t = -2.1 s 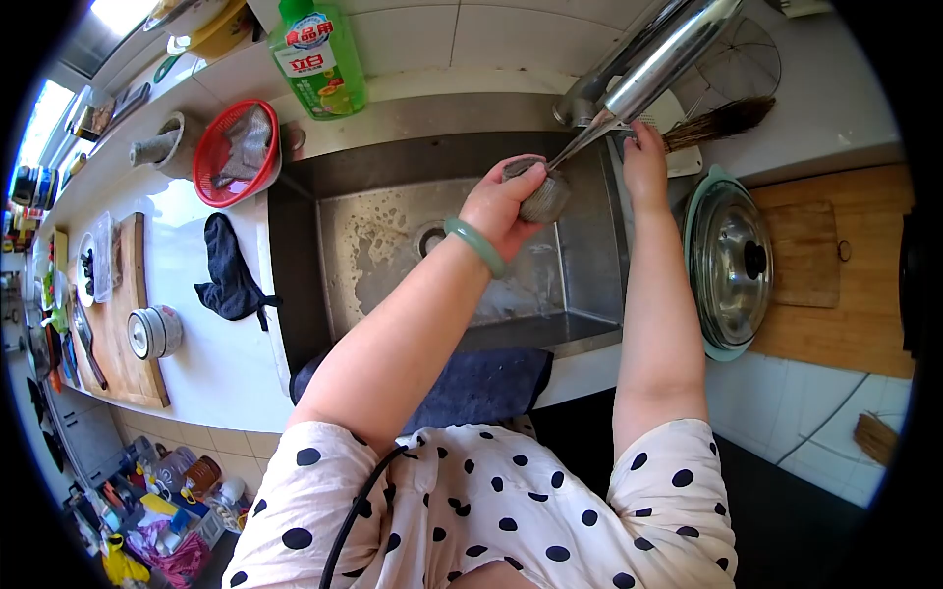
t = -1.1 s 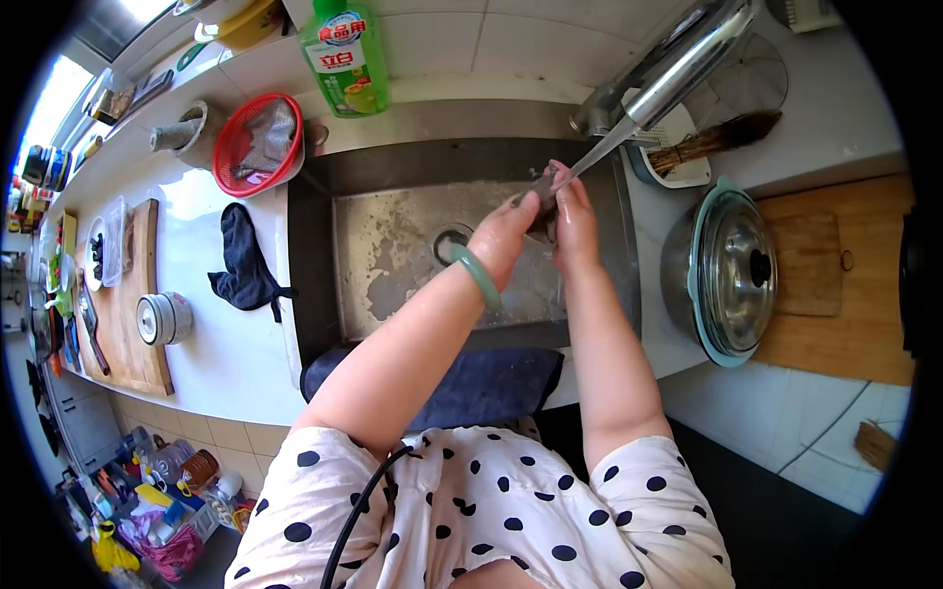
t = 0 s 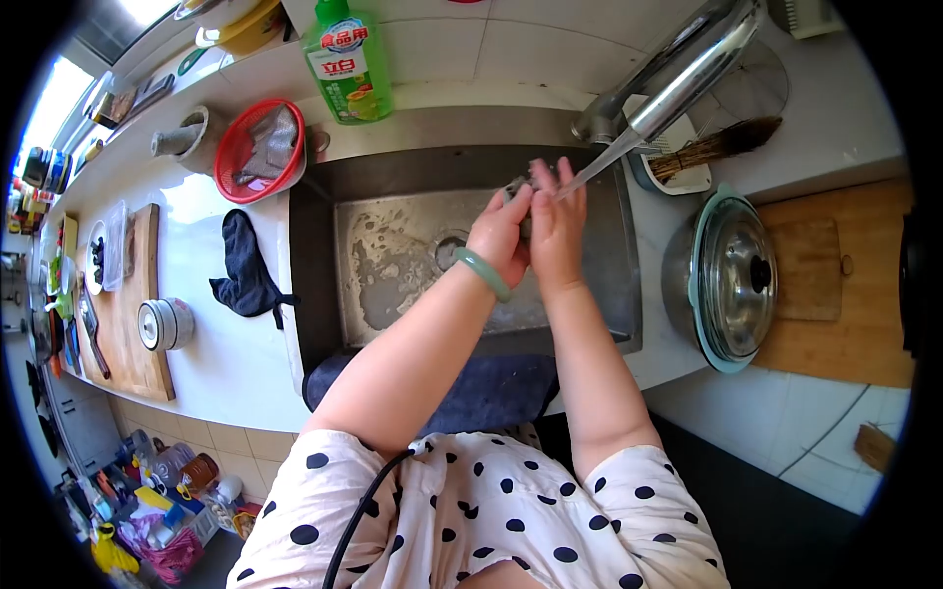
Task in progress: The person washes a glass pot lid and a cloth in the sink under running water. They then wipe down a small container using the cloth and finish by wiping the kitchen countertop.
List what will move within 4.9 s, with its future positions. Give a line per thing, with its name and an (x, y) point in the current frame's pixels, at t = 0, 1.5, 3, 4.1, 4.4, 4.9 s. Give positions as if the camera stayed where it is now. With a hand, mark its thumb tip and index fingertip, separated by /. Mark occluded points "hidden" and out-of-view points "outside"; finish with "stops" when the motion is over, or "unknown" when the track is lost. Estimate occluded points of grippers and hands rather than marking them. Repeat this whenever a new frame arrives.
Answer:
gray mesh dishcloth: (523, 203) (535, 228) (412, 253) (403, 277) (389, 283) (385, 289)
left hand: (518, 181)/(532, 183) (534, 243)/(522, 203) (402, 280)/(397, 250) (317, 286)/(339, 269) (329, 285)/(323, 278) (317, 259)/(320, 252)
right hand: (566, 182)/(549, 167) (559, 208)/(539, 199) (427, 247)/(424, 222) (501, 287)/(508, 234) (469, 291)/(477, 238) (458, 279)/(448, 267)

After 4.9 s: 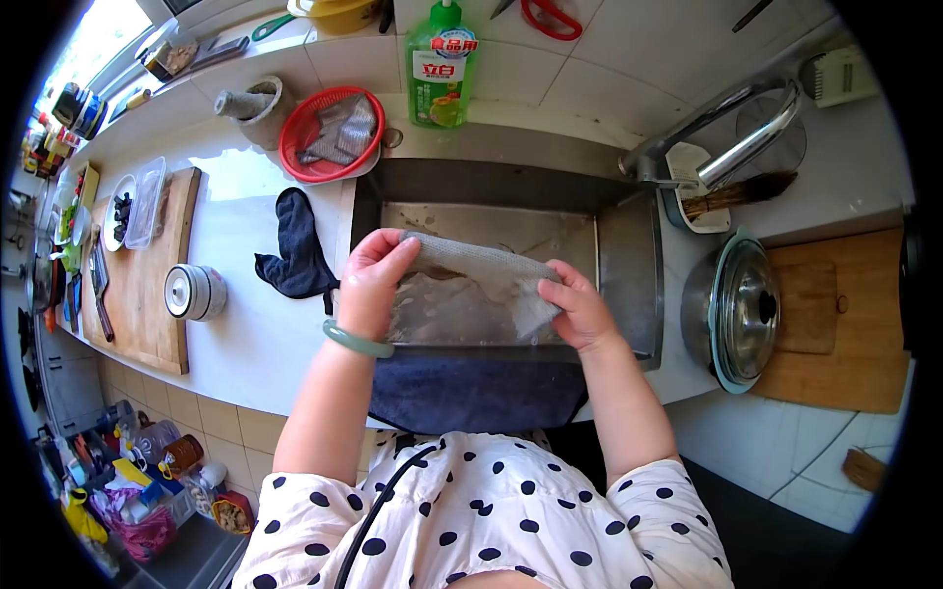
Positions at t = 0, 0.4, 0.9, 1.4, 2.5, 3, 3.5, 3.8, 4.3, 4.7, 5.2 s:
gray mesh dishcloth: (471, 283) (494, 238) (466, 40) (456, 31) (514, 292) (480, 299) (253, 277) (227, 255) (235, 272) (275, 291) (278, 355)
black and blue cloth: (296, 250) (296, 250) (296, 250) (296, 250) (293, 294) (228, 358) (204, 338) (207, 336) (221, 339) (259, 358) (270, 430)
white lidded ceramic jar with black stripes: (194, 292) (194, 292) (194, 292) (194, 292) (194, 292) (194, 292) (194, 292) (192, 289) (199, 295) (236, 311) (235, 377)
left hand: (412, 245)/(414, 239) (491, 325)/(507, 291) (417, 10)/outside (415, 9)/outside (297, 301)/(292, 291) (196, 334)/(201, 328) (171, 293)/(190, 297) (170, 292)/(191, 294) (181, 297)/(201, 295) (211, 312)/(236, 304) (210, 382)/(237, 366)
right hand: (538, 281)/(525, 270) (516, 227)/(491, 227) (492, 18)/(477, 15) (481, 13)/(464, 8) (539, 285)/(524, 269) (501, 291)/(487, 275) (254, 259)/(249, 253) (231, 237)/(220, 236) (241, 257)/(228, 259) (283, 276)/(267, 276) (282, 337)/(265, 335)

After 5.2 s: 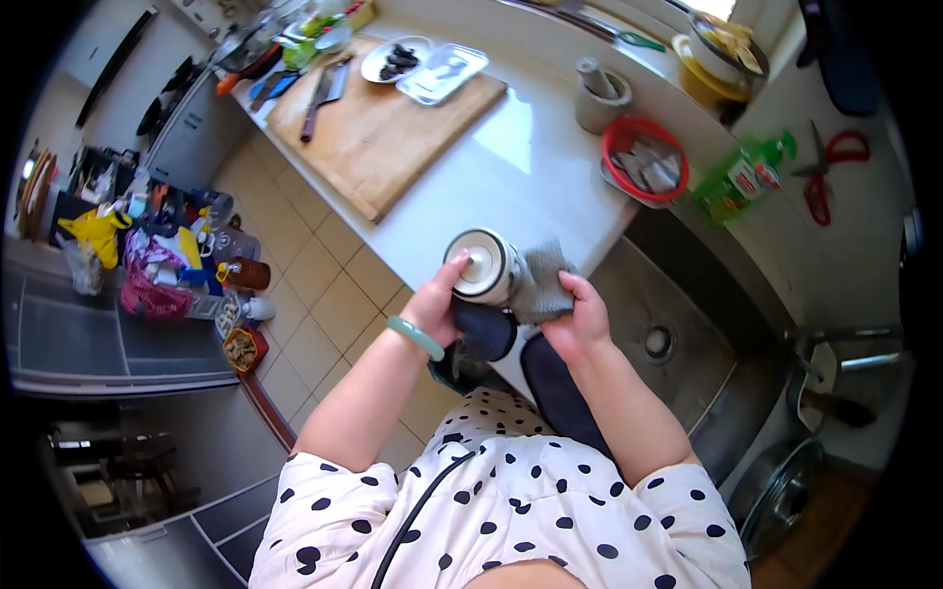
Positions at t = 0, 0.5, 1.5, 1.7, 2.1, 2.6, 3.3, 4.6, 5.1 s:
gray mesh dishcloth: (542, 281) (300, 310) (176, 176) (171, 158) (166, 123) (191, 75) (232, 50) (255, 50) (255, 50)
black and blue cloth: (483, 330) (270, 361) (167, 208) (164, 187) (158, 144) (180, 90) (218, 60) stops
white lidded ceramic jar with black stripes: (482, 267) (269, 314) (164, 189) (160, 171) (157, 132) (182, 79) (228, 46) stops
left hand: (465, 252)/(493, 261) (258, 307)/(277, 307) (158, 189)/(172, 187) (155, 171)/(168, 169) (154, 132)/(163, 130) (179, 78)/(187, 78) (228, 43)/(232, 46) (229, 45)/(237, 38) (232, 46)/(238, 41)
right hand: (563, 273)/(541, 259) (311, 301)/(304, 291) (180, 168)/(182, 170) (174, 151)/(175, 153) (170, 117)/(171, 119) (196, 71)/(195, 72) (237, 47)/(238, 46) (223, 58)/(228, 54) (227, 54)/(233, 53)

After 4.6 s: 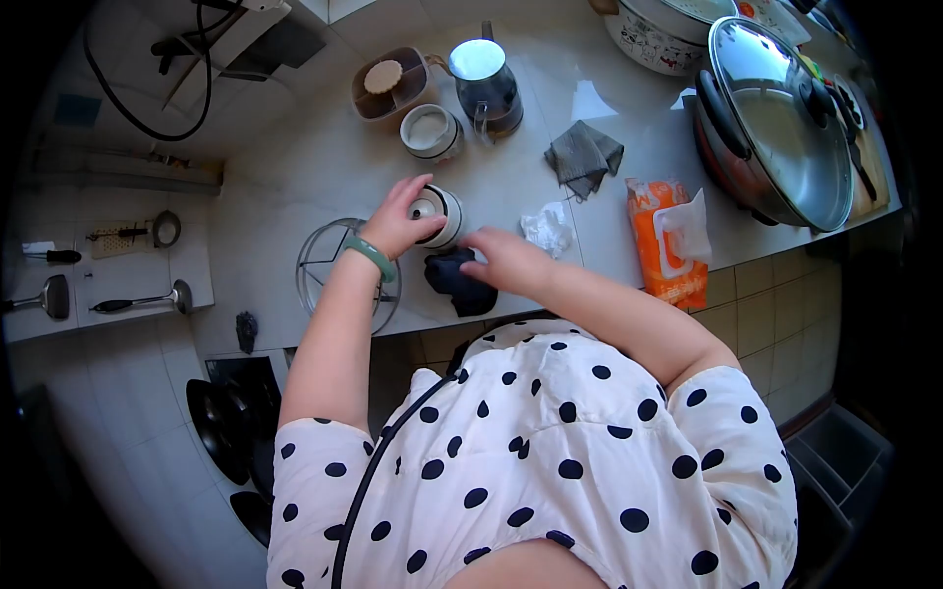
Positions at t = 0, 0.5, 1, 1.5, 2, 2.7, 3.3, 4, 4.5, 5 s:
black and blue cloth: (460, 280) (492, 254) (478, 248) (481, 229) (483, 220) (482, 230) (478, 222) stops
left hand: (438, 217)/(426, 177) (429, 213)/(403, 193) stops
right hand: (471, 264)/(468, 241) (484, 239)/(494, 220) (458, 267)/(455, 256) (451, 226)/(455, 217) (457, 221)/(460, 212) (454, 241)/(457, 232) (448, 238)/(449, 230) (454, 214)/(456, 205) (455, 227)/(456, 211) (460, 244)/(455, 214)

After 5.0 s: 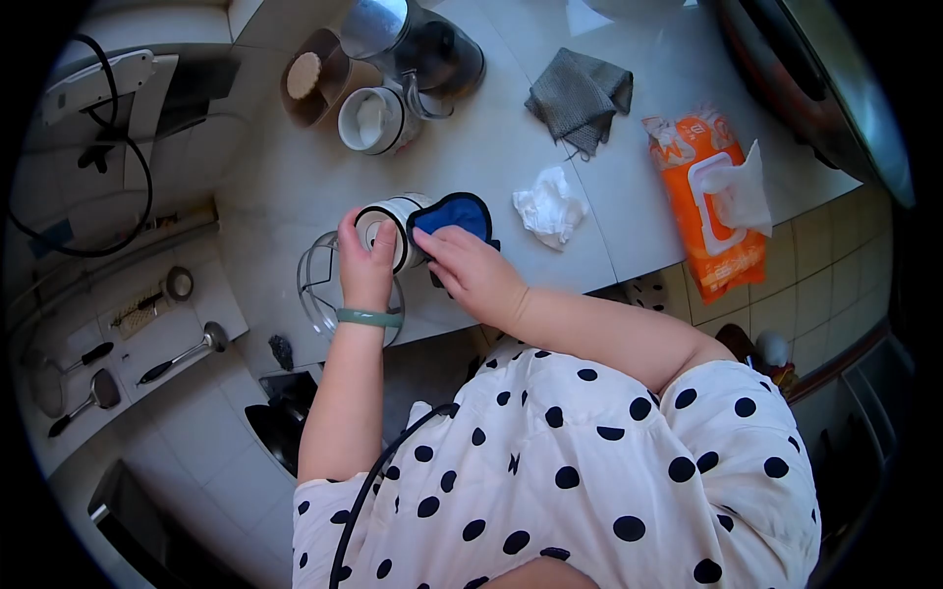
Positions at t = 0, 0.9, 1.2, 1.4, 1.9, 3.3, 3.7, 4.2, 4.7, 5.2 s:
black and blue cloth: (454, 225) (448, 216) (459, 242) (472, 256) (481, 245) (490, 236) stops
white lidded ceramic jar with black stripes: (392, 233) (386, 236) (399, 234) (397, 234) (395, 235) (278, 193) outside outside hidden hidden
left hand: (388, 221)/(362, 209) (390, 221)/(361, 209) (391, 221)/(363, 212) (392, 222)/(358, 208) (366, 258)/(366, 234) (330, 215)/(261, 172) outside outside outside (373, 167)/(317, 133)
right hand: (434, 260)/(416, 228) (428, 259)/(403, 227) (455, 291)/(439, 282) (468, 240)/(459, 225) (452, 250)/(435, 218) (302, 236)/(283, 150) outside outside unknown

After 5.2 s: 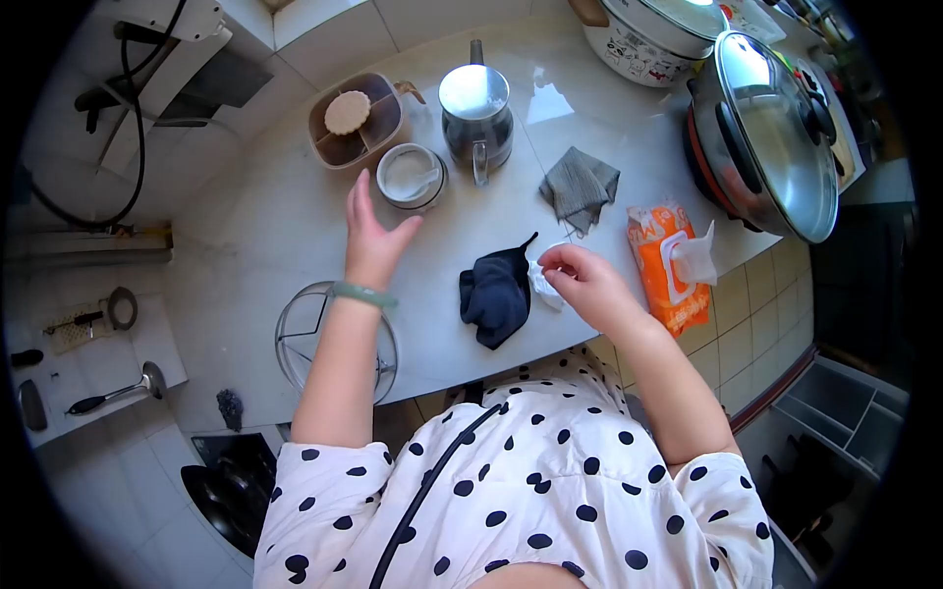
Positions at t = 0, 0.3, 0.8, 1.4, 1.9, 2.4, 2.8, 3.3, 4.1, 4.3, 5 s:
gray mesh dishcloth: (579, 188) (579, 188) (579, 188) (579, 188) (579, 188) (579, 188) (579, 188) (579, 188) (545, 219) (506, 233) (498, 238)
black and blue cloth: (495, 296) (495, 296) (492, 303) (448, 262) (440, 256) (432, 249) (462, 279) (506, 293) (541, 282) stops
open white ceramic jar with spoon: (411, 177) (418, 172) (409, 228) (412, 282) (413, 287) (413, 288) (413, 289) (422, 283) stops
left hand: (413, 219)/(363, 172) (440, 201)/(384, 148) (431, 256)/(382, 206) (433, 312)/(394, 253) (429, 317)/(401, 254) (431, 321)/(405, 256) (431, 322)/(405, 257) (429, 320)/(410, 250) (436, 311)/(404, 251) stops
right hand: (553, 272)/(547, 261) (541, 314)/(538, 291) (510, 314)/(510, 294) (451, 266)/(449, 250) (439, 252)/(437, 245) (427, 246)/(426, 240) (447, 264)/(448, 258) (510, 308)/(508, 298) (500, 254)/(501, 251) (466, 283)/(458, 262) (478, 310)/(461, 277)

